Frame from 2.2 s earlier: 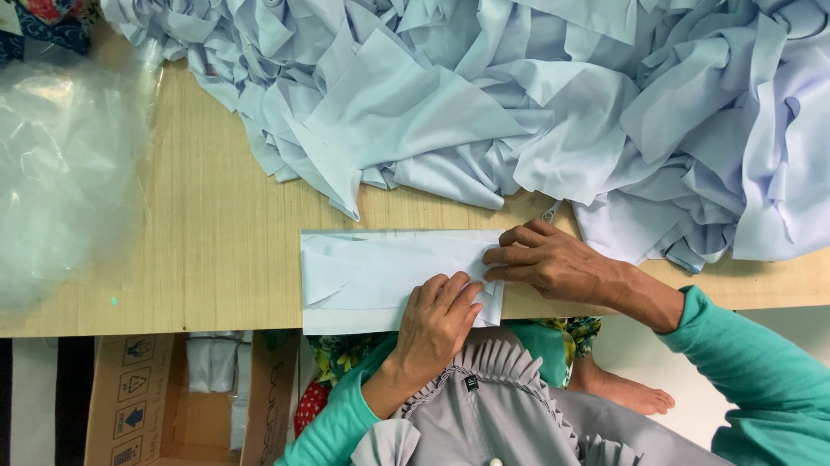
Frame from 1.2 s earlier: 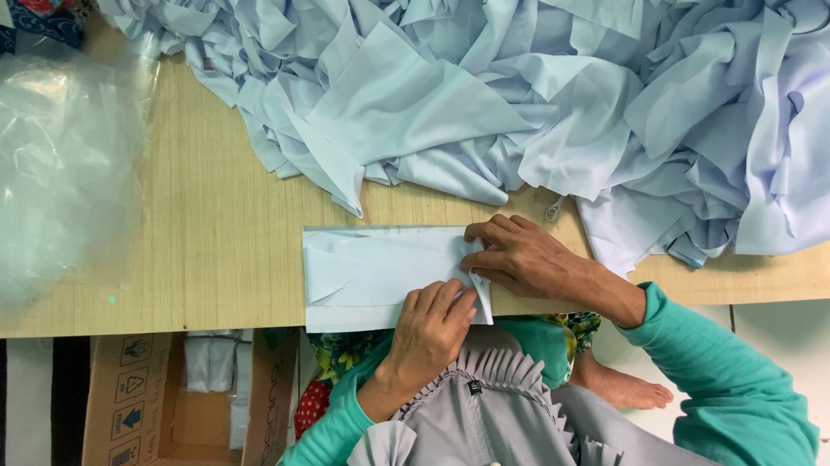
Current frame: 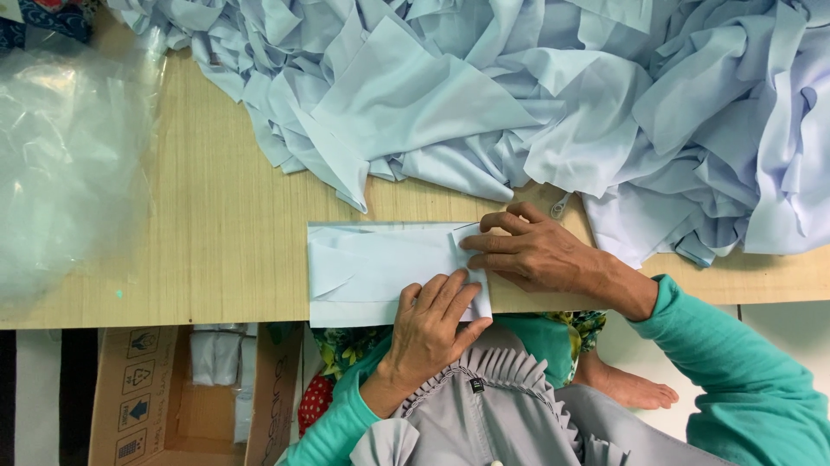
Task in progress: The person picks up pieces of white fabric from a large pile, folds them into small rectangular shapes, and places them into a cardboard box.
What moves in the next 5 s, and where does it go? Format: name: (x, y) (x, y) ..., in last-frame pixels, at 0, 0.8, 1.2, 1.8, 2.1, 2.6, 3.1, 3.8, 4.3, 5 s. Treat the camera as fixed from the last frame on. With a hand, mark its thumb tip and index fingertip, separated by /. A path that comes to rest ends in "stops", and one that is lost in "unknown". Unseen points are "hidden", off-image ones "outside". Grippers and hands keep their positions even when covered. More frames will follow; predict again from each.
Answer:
folded white fabric bundle: (397, 273) (383, 272) (381, 272) (376, 271) (376, 272) (369, 274) (362, 273) (361, 272) (357, 271) (345, 274)
left hand: (490, 317)/(472, 288) (455, 303)/(446, 288) (436, 297)/(440, 287) (431, 297)/(437, 281) (431, 297)/(434, 282) (461, 308)/(428, 278) (410, 298)/(404, 267) (400, 296)/(405, 278) (438, 307)/(404, 282) (381, 307)/(373, 283)
right hand: (483, 264)/(474, 258) (448, 259)/(441, 268) (434, 262)/(418, 251) (431, 233)/(426, 228) (452, 248)/(426, 260) (436, 263)/(424, 263) (406, 259)/(403, 257) (390, 254)/(384, 231) (425, 244)/(391, 247) (396, 246)/(381, 244)

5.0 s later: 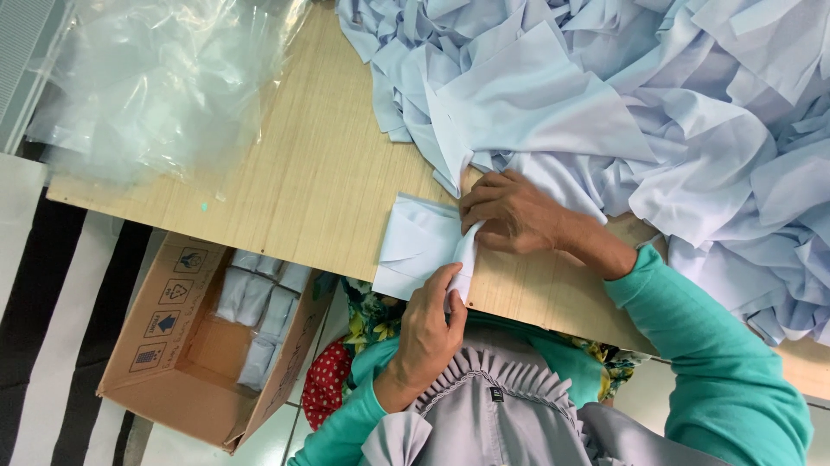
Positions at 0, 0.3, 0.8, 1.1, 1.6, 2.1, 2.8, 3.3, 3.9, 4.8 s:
folded white fabric bundle: (428, 252) (424, 253) (421, 252) (422, 249) (425, 247) (420, 247) (415, 252) stops
left hand: (455, 292)/(457, 267) (459, 291)/(450, 265) (443, 280)/(440, 259) (439, 280)/(429, 256) (437, 278)/(425, 258) (431, 277)/(422, 252) (401, 263)/(403, 243) (401, 259)/(392, 236) (407, 259)/(399, 244) (403, 256)/(390, 233)
right hand: (483, 239)/(466, 234) (461, 236)/(455, 231) (453, 232)/(445, 220) (451, 231)/(448, 222) (465, 239)/(445, 232) (461, 246)/(435, 244) (418, 232)/(413, 222) (410, 231)/(409, 220) (410, 231)/(409, 223) (403, 223)/(399, 211)

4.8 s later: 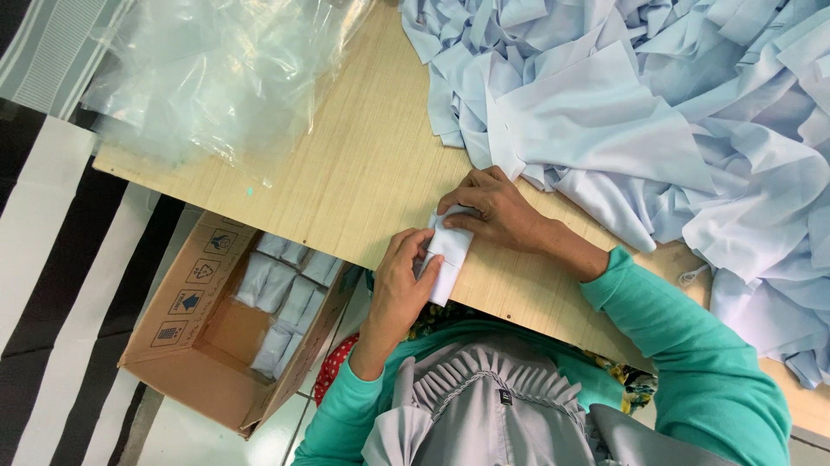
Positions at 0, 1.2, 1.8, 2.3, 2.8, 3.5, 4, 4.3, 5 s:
folded white fabric bundle: (447, 254) (443, 260) (442, 238) (426, 245) (426, 241) (429, 239) (430, 231) (426, 229) (399, 184)
left hand: (439, 255)/(427, 231) (430, 255)/(431, 217) (432, 282)/(442, 277) (434, 256)/(434, 235) (433, 249)/(433, 232) (428, 234)/(425, 222) (428, 222)/(425, 208) (396, 206)/(404, 192) (352, 167)/(340, 149)
right hand: (443, 222)/(440, 209) (441, 246)/(447, 229) (456, 222)/(464, 218) (445, 248)/(445, 238) (438, 241)/(437, 236) (439, 234)/(439, 221) (434, 228)/(434, 221) (432, 226)/(433, 223) (403, 183)/(406, 179)

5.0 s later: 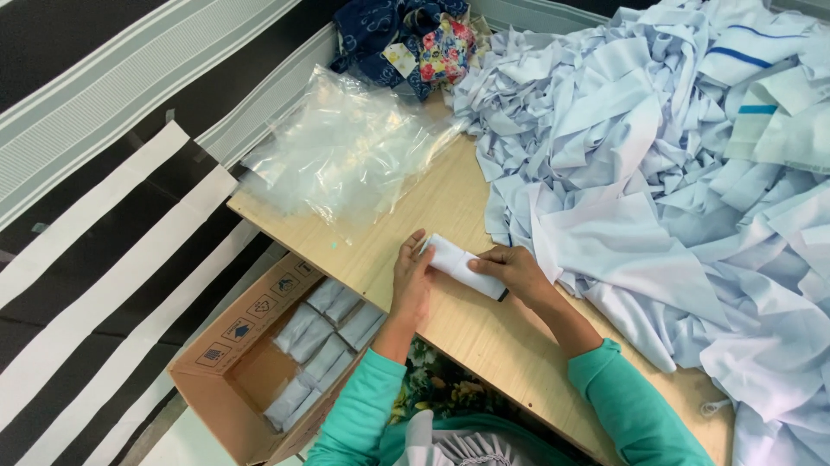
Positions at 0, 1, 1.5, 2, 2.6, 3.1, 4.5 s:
folded white fabric bundle: (464, 267) (502, 222) (509, 225) (502, 252) (475, 248) (470, 254) (405, 223)
clear plastic bag: hidden (420, 217) (420, 220) (422, 223) (436, 240) (420, 249) (421, 240)
left hand: (430, 246)/(422, 231) (429, 217)/(420, 218) (457, 232)/(454, 232) (446, 227)/(455, 227) (491, 270)/(501, 267) (477, 256)/(481, 224) (462, 253)/(467, 220)
right hand: (469, 266)/(470, 264) (506, 224)/(506, 230) (514, 228)/(513, 232) (508, 251)/(509, 253) (492, 252)/(501, 262) (486, 249)/(496, 245) (461, 253)/(452, 257)

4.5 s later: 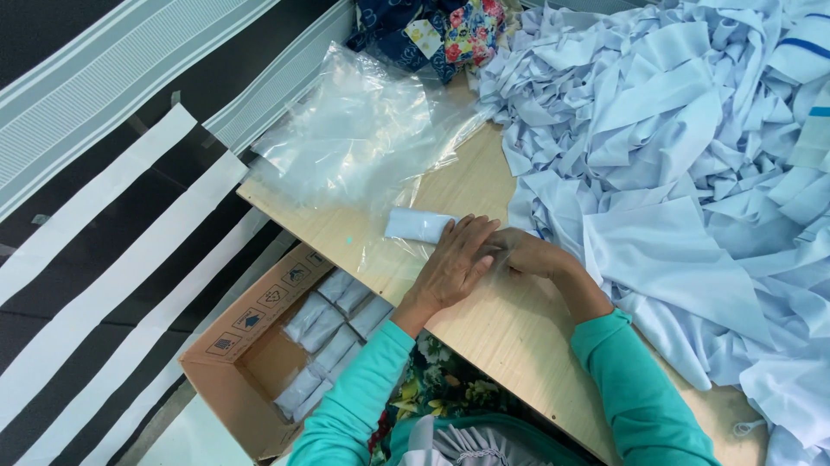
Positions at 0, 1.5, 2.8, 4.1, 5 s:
folded white fabric bundle: (431, 228) (400, 228) (394, 217) stops
clear plastic bag: (444, 242) (435, 242) (434, 226) stops
tapered white fabric piece: (664, 261) (664, 261) (670, 268) (625, 341) (587, 382)
left hand: (488, 259)/(495, 223) (465, 231)/(455, 208) (506, 227)/(499, 205) (538, 285)/(549, 279) (489, 350)/(505, 351)
right hand: (486, 258)/(476, 260) (513, 207)/(492, 203) (766, 317)/(770, 314) (734, 406)/(734, 392) outside

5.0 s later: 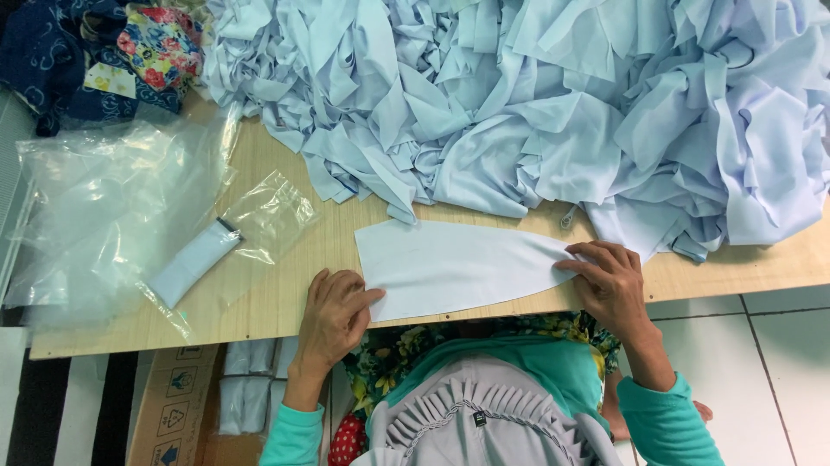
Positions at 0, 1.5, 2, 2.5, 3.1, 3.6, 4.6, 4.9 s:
long white fabric piece: (538, 149) (539, 144) (515, 92) (496, 77) (502, 11) outside (537, 16) (537, 16)
small white fabric piece: hidden hidden hidden hidden hidden (560, 134) (577, 113) (563, 76)
left hand: (368, 304)/(380, 295) (387, 224)/(391, 213) (405, 141)/(397, 128) (420, 46)/(411, 41) (346, 42)/(367, 31) (402, 61)/(402, 13) (584, 124)/(565, 105) (555, 85)/(537, 98)
right hand: (574, 273)/(559, 267) (461, 173)/(447, 158) (484, 20)/(492, 15) (488, 66)/(480, 37) outside outside (601, 84)/(609, 75) (581, 69)/(588, 45)

